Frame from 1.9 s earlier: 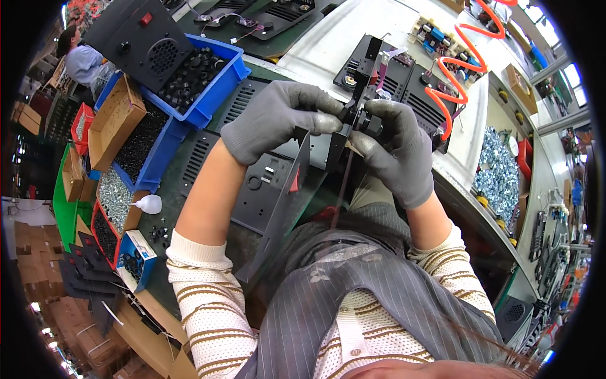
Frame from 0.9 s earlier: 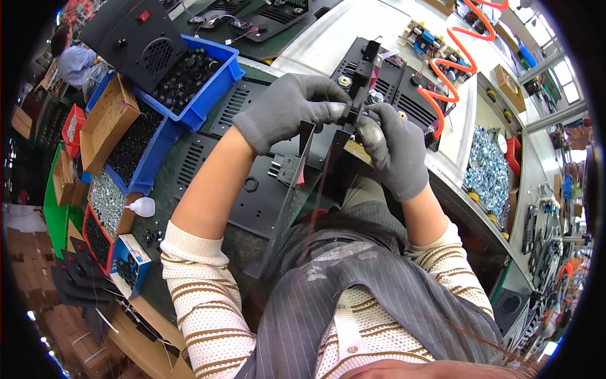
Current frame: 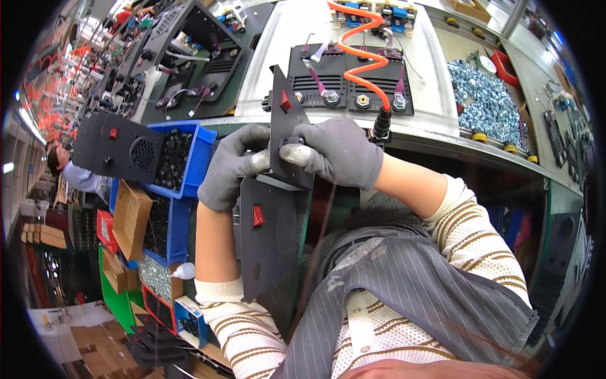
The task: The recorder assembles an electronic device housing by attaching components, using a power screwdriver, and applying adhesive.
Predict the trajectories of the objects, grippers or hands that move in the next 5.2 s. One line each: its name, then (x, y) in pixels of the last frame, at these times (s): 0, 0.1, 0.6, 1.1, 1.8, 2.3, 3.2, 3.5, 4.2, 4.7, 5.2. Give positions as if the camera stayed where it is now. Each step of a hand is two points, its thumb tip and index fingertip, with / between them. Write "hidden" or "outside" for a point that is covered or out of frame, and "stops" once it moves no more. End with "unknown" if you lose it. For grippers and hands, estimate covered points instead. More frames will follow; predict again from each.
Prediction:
black bent metal housing panel with red switch: (260, 227) (260, 227) (260, 227) (260, 227) (260, 227) (260, 227) (260, 227) (260, 227) (264, 235) (232, 226) (232, 226)
black plastic cable gland: (294, 144) (295, 146) (302, 142) (309, 136) (301, 140) (296, 140) (292, 145) (289, 143) (283, 138) stops
black plastic cable gland: hidden hidden hidden (217, 163) (203, 175) hidden hidden (208, 165) (283, 258) (291, 227) (295, 225)
black plastic ring nut: hidden hidden hidden (292, 141) (292, 141) (280, 143) hidden hidden hidden (274, 136) (274, 136)
black plastic ring nut: (249, 227) (249, 227) (249, 227) (249, 227) (249, 227) (249, 227) (249, 227) (249, 227) (249, 227) (249, 227) (263, 208)
left hand: (276, 155)/(280, 138) (275, 152)/(281, 135) (286, 149)/(292, 130) (217, 118)/(247, 96) (201, 138)/(234, 108) (261, 150)/(271, 127) (273, 152)/(277, 126) (230, 175)/(197, 98) (295, 271)/(279, 254) (277, 230)/(274, 216) (255, 224)/(265, 212)
right hand: (288, 165)/(303, 142) (288, 165)/(300, 132) (298, 157)/(305, 133) (307, 156)/(303, 128) (311, 171)/(303, 131) (299, 151)/(307, 124) (284, 151)/(295, 154) (293, 135)/(268, 96) (307, 265)/(295, 255) (301, 241)/(292, 225) (305, 239)/(295, 221)

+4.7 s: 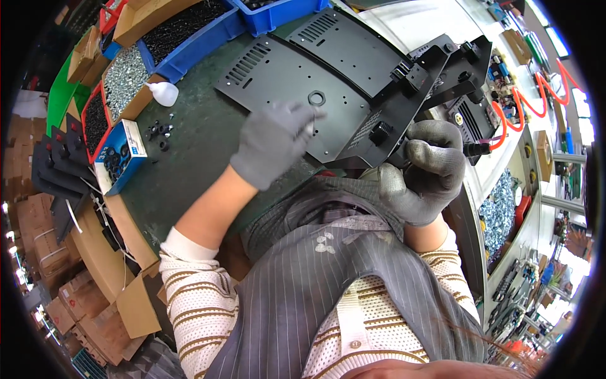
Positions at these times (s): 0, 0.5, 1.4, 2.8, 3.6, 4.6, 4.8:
black bent metal housing panel with red switch: (336, 116) (336, 116) (336, 116) (336, 116) (336, 116) (334, 119) (342, 102)
black plastic cable gland: (396, 147) (397, 148) (404, 154) stops
black plastic ring nut: (316, 99) (370, 101) (389, 129) (386, 134) stops
white plastic glue bottle: (164, 93) (164, 93) (164, 93) (164, 93) (164, 93) (208, 91) (266, 116)
left hand: (315, 130)/(324, 116) (353, 107)/(363, 106) (384, 137)/(379, 127) (388, 143)/(383, 127) (296, 95)/(289, 60) (214, 106)/(220, 73) (256, 137)/(262, 93)
right hand: (380, 167)/(416, 149) (383, 169)/(417, 147) (382, 163)/(407, 129) (377, 172)/(403, 134) (420, 142)/(395, 135) (378, 124)/(374, 125) (375, 124)/(374, 123)

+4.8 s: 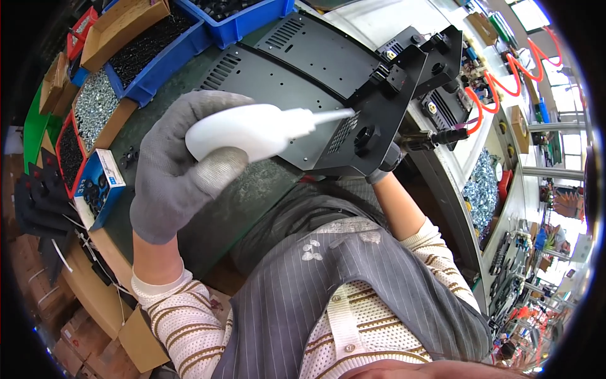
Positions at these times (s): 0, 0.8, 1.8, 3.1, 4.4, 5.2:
black bent metal housing panel with red switch: (317, 106) (371, 111) (303, 134) (307, 131) (296, 117) (305, 144)
black bent metal housing panel with red switch: (341, 59) (341, 59) (341, 59) (341, 59) (420, 113) (401, 106)
black plastic cable gland: (448, 81) (448, 81) (448, 81) (448, 81) (447, 185) hidden
black plastic cable gland: (386, 154) (386, 154) (386, 154) (386, 154) (337, 158) (363, 258)
black plastic ring nut: (439, 70) (439, 70) (439, 70) (439, 70) (447, 186) hidden
black plastic ring nut: (365, 139) (365, 139) (365, 139) (365, 139) (314, 141) (364, 257)
white plastic glue bottle: (248, 131) (281, 145) (414, 35) (124, 106) (126, 121) (126, 121)
left hand: (240, 154)/(241, 106) (274, 156)/(296, 116) (398, 37)/(410, 24) (128, 105)/(120, 97) (309, 181)/(298, 170) (292, 197)/(296, 193)
right hand: (351, 124)/(349, 123) (350, 120)/(344, 114) (342, 131)/(343, 129) (350, 129)/(349, 126) (479, 77)/(465, 64) (409, 65)/(391, 63)

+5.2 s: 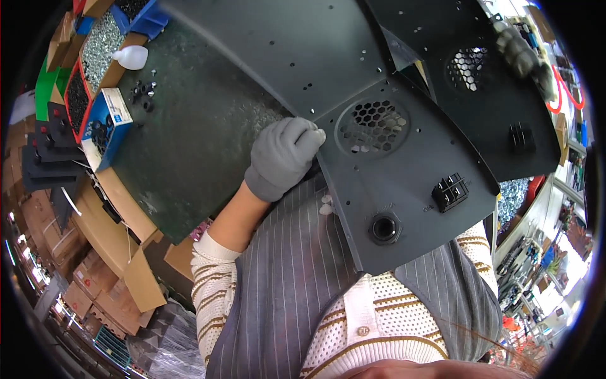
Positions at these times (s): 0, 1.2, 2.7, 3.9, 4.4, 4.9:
black bent metal housing panel with red switch: (336, 81) (224, 24) (279, 70) stops
black bent metal housing panel with red switch: (454, 62) (437, 22) (363, 11) (376, 15) (360, 14) (371, 9)
black plastic cable gland: hidden hidden hidden (486, 54) (467, 50) (438, 47)
black plastic cable gland: (383, 228) (59, 101) (297, 149) stops
black plastic ring nut: (384, 228) hidden (271, 127) stops
black cooling fan with cable: hidden hidden hidden hidden (81, 232) (173, 80)
black cooling fan with cable: hidden hidden hidden hidden (59, 228) (176, 34)
left hand: (314, 138)/(320, 135) (281, 121)/(277, 106) (193, 132)/(177, 104) (131, 209)/(129, 210) (42, 267)/(38, 256) unknown
right hand: (468, 22)/(447, 13) (509, 20)/(495, 18) (458, 30)/(445, 22) (455, 37)/(446, 24) (433, 33)/(434, 24) (425, 39)/(436, 23)

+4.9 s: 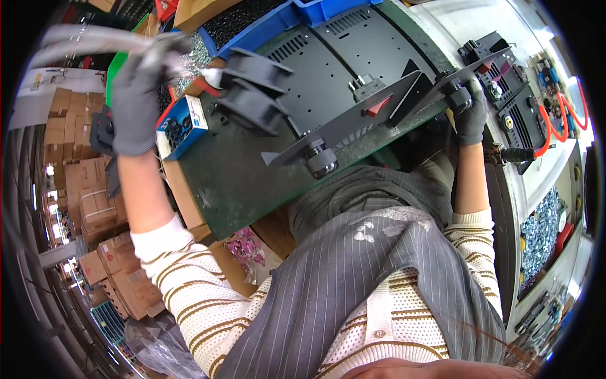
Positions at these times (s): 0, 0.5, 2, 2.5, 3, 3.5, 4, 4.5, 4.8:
black bent metal housing panel with red switch: (402, 66) (414, 76) (409, 74) (412, 63) stops
black cooling fan with cable: (252, 106) (335, 68) (321, 85) stops
black cooling fan with cable: (258, 72) (364, 48) (367, 26) stops
left hand: (157, 47)/(179, 36) (383, 22)/outside (264, 29)/(260, 39) (235, 15)/(240, 11) (233, 18)/(240, 15) (235, 16)/(242, 12) (229, 9)/(238, 5) (230, 2)/outside (229, 3)/(240, 3)
right hand: (457, 91)/(465, 75) (473, 94)/(464, 81) (475, 90)/(463, 81) (469, 182)/(464, 181) (488, 179)/(484, 179) (489, 177)/(483, 176) (489, 177)/(482, 177) (491, 177)/(484, 176) (524, 155)/(518, 157)

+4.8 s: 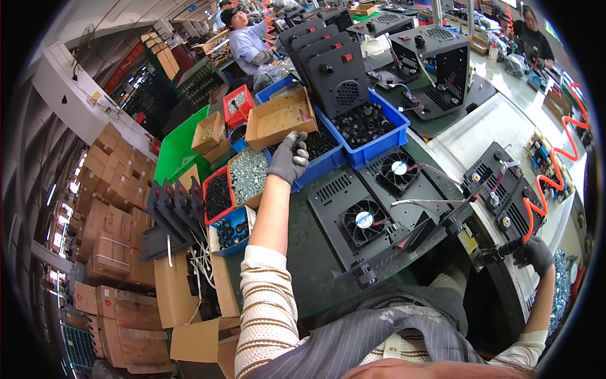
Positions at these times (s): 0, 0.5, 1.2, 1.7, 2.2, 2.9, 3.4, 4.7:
pneumatic screwdriver with orange coiled hose: (497, 252) (499, 253) (497, 264) (464, 287) (429, 302) (441, 300) (454, 306) (448, 313)
left hand: (295, 132)/(304, 134) (307, 151)/(313, 158) (324, 264)/(334, 266) (373, 295)/(386, 295) (377, 283)/(368, 292) (392, 283)/(402, 285) (396, 270)/(405, 271) (406, 268)/(411, 268)
right hand: (525, 242)/(521, 246) (506, 240)/(503, 240) (494, 265)/(486, 263) (479, 323)/(474, 296) (409, 318)/(411, 288) (429, 318)/(412, 299) (439, 336)/(429, 311) (432, 340)/(425, 315)

